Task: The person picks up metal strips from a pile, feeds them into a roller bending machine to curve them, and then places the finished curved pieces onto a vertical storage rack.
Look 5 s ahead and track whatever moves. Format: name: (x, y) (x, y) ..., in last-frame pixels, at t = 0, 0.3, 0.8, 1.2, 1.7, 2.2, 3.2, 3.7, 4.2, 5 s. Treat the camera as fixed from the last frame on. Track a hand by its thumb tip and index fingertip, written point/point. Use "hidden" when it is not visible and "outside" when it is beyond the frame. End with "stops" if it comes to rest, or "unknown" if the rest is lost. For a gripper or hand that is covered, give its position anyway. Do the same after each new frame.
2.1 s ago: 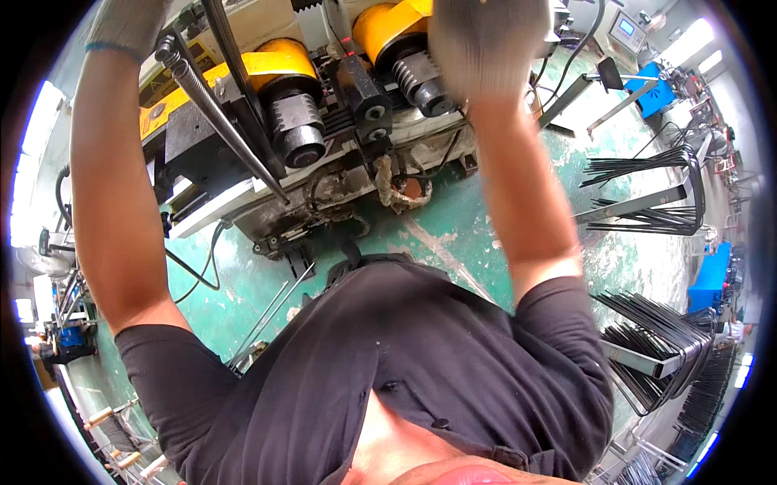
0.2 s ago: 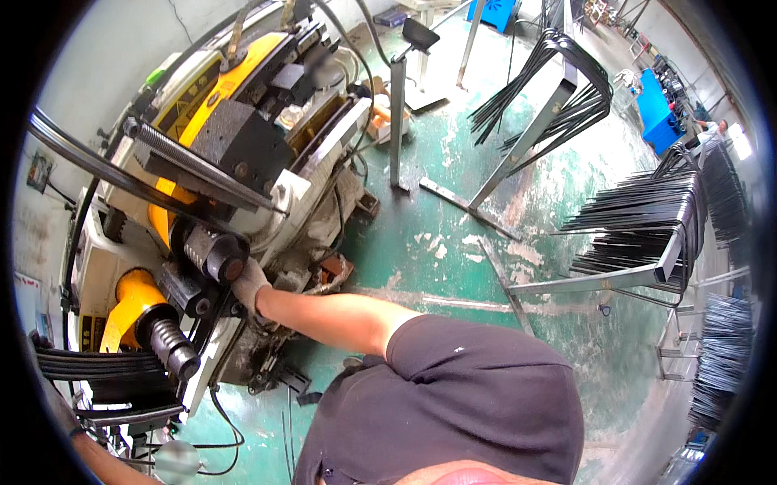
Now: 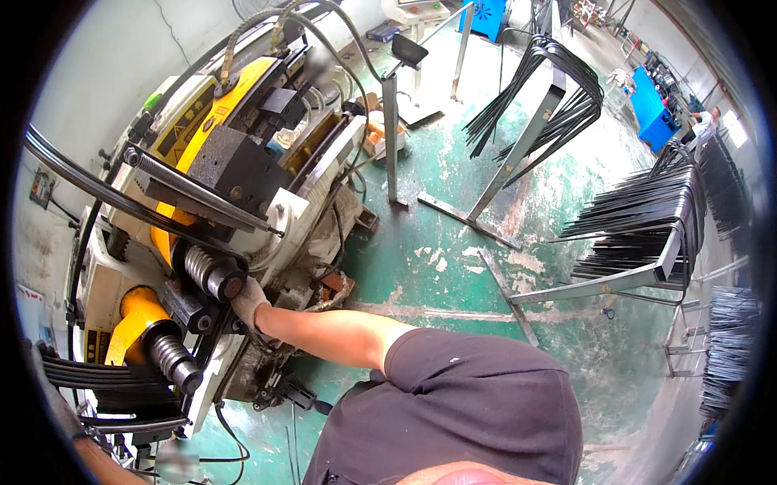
bundle of black metal rods: (223, 323) (218, 324) (474, 307) (591, 172) (580, 64) hidden hidden hidden hidden hidden
pair of thin black metal rods: (293, 451) (293, 451) (293, 451) (293, 451) (293, 451) (293, 451) (293, 451) (306, 465) outside hidden
right hand: (235, 297)/(226, 287) (231, 293)/(223, 280) (470, 246)/(468, 244) (574, 110)/(571, 109) (565, 65)/(564, 64) (532, 137)/(535, 132) (335, 372)/(333, 359) (280, 393)/(289, 384) (294, 482)/(291, 474) outside

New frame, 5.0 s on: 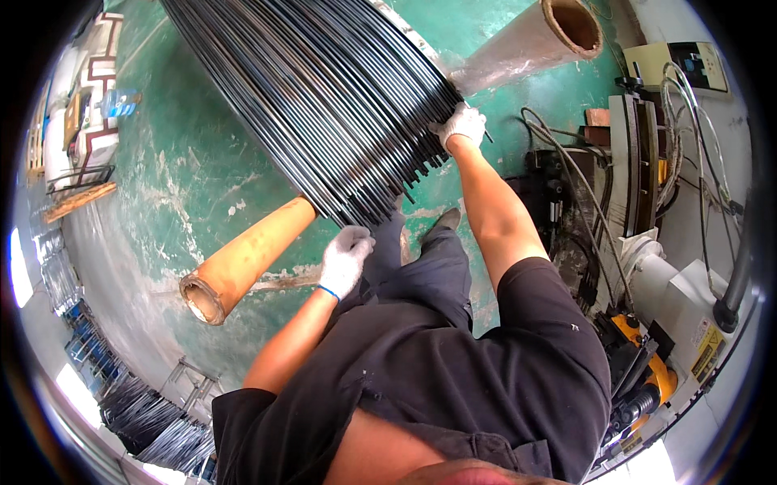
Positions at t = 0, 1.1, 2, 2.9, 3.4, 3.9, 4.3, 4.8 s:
bundle of black metal rods: hidden (373, 64) (389, 110) (414, 144) (557, 308) (616, 385) (627, 373) (624, 363)
left hand: (367, 242)/(366, 237) (370, 207)/(370, 203) (380, 101)/(402, 105) (407, 95)/(423, 110) (634, 167)/(628, 182) (704, 336)/(701, 330) (706, 245)/(697, 257) (677, 283)/(670, 291)
right hand: (435, 127)/(462, 112) (426, 131)/(428, 138) (498, 326)/(512, 328) (514, 372)/(522, 380) (527, 400)/(531, 402) (567, 412)/(570, 407) (596, 418)/(595, 411) (605, 378)/(607, 374)

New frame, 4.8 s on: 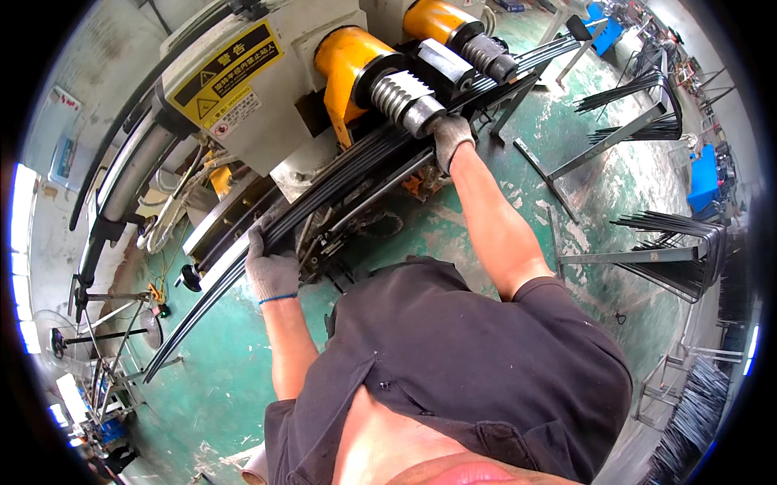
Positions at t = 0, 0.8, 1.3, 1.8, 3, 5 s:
bundle of black metal rods: (382, 148) (384, 155) (376, 159) (371, 158) (344, 177) (404, 123)
left hand: (245, 234)/(258, 221) (226, 259)/(230, 240) (260, 227)/(273, 211) (243, 247)/(249, 234) (167, 358)/(170, 345) (272, 241)/(279, 226)
right hand: (427, 124)/(421, 119) (443, 125)/(434, 136) (445, 161)/(439, 165) (453, 170)/(449, 176) (463, 243)/(467, 250) (479, 186)/(481, 189)

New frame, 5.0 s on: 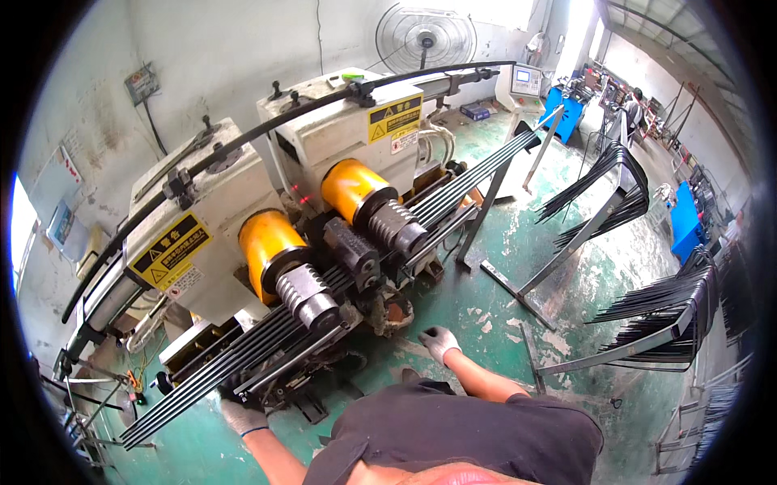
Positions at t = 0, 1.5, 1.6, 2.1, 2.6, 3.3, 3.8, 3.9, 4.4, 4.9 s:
bundle of black metal rods: (346, 279) (327, 278) (336, 276) (324, 285) (327, 287) (326, 286) (330, 293) (332, 283) (329, 295) (333, 293)
left hand: (224, 383)/(231, 372) (195, 185)/(192, 185) (218, 170)/(211, 175) (196, 99)/(188, 105) (178, 108)/(174, 99) (156, 129)/(156, 121) (172, 173)/(172, 177) (172, 173)/(173, 174) (159, 186)/(160, 186) (134, 199)/(137, 195)
right hand: (421, 336)/(425, 336) (362, 235)/(358, 227) (356, 239)/(352, 230) (352, 241)/(346, 234) (356, 239)/(350, 232) (353, 243)/(351, 231) (358, 262)/(352, 252) (360, 258)/(352, 250) (349, 260)/(349, 250) (361, 260)/(358, 249)

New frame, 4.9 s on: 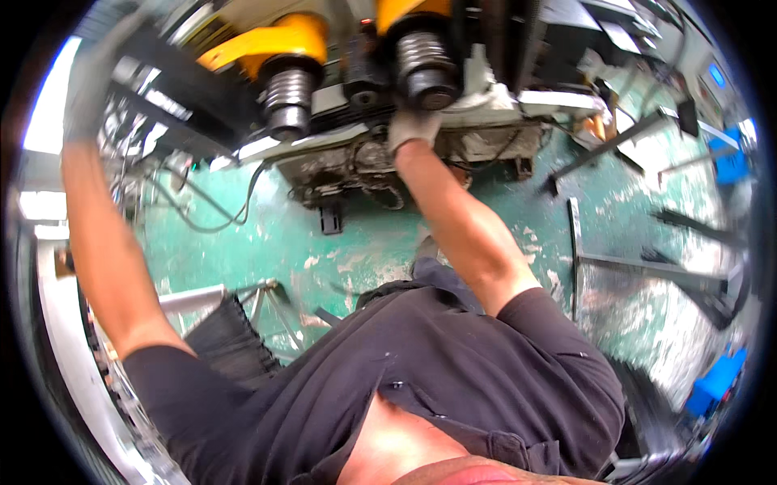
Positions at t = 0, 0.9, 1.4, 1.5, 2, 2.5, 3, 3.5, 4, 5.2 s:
bundle of black metal rods: (358, 118) (693, 335) (743, 283) (744, 279) hidden hidden hidden hidden hidden hidden
bundle of black metal rods: hidden hidden hidden hidden hidden hidden hidden hidden (222, 331) (220, 349)
single thin black metal rod: hidden hidden hidden hidden hidden (243, 398) (208, 367) hidden hidden hidden
left hand: (124, 31)/(139, 21) (570, 295)/(578, 278) (615, 281)/(610, 267) (602, 286)/(598, 275) (446, 340)/(443, 332) (257, 442)/(252, 439) (217, 440)/(216, 441) (212, 426)/(211, 426) (209, 421)/(209, 423) (231, 362)/(237, 358)
right hand: (404, 97)/(411, 86) (718, 301)/(716, 302) (743, 275)/(739, 277) (742, 269)/(741, 272) (557, 286)/(563, 281) (399, 271)/(399, 257) (294, 330)/(288, 319) (241, 324)/(232, 308) (246, 322)/(243, 314) (268, 334)/(274, 320)

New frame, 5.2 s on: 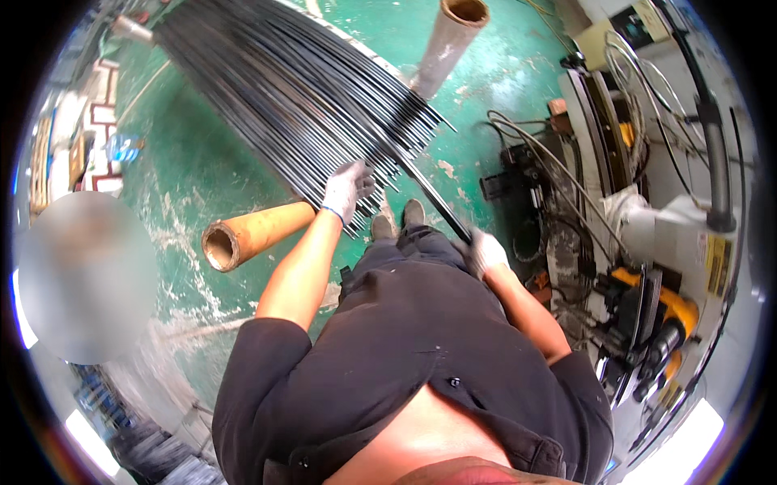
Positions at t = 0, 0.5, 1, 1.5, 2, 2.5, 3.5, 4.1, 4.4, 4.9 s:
bundle of black metal rods: (358, 121) (413, 217) (560, 280) (620, 317) (644, 304) (637, 307) (635, 300) (635, 269) (620, 248) (637, 244)
left hand: (361, 163)/(366, 166) (408, 191)/(415, 190) (574, 212)/(573, 205) (657, 207)/(655, 209) (667, 207)/(665, 219) (652, 161)/(655, 169) (649, 229)/(646, 228) (626, 98)/(631, 110) outside/(563, 8) (588, 22)/(587, 30)
right hand: (456, 242)/(472, 242) (506, 355)/(509, 357) (564, 372)/(568, 362) (599, 377)/(600, 372) (634, 338)/(633, 334) (626, 336)/(628, 333) (613, 345)/(605, 336) (556, 339)/(552, 336) (534, 331)/(530, 331) (548, 319)/(544, 318)

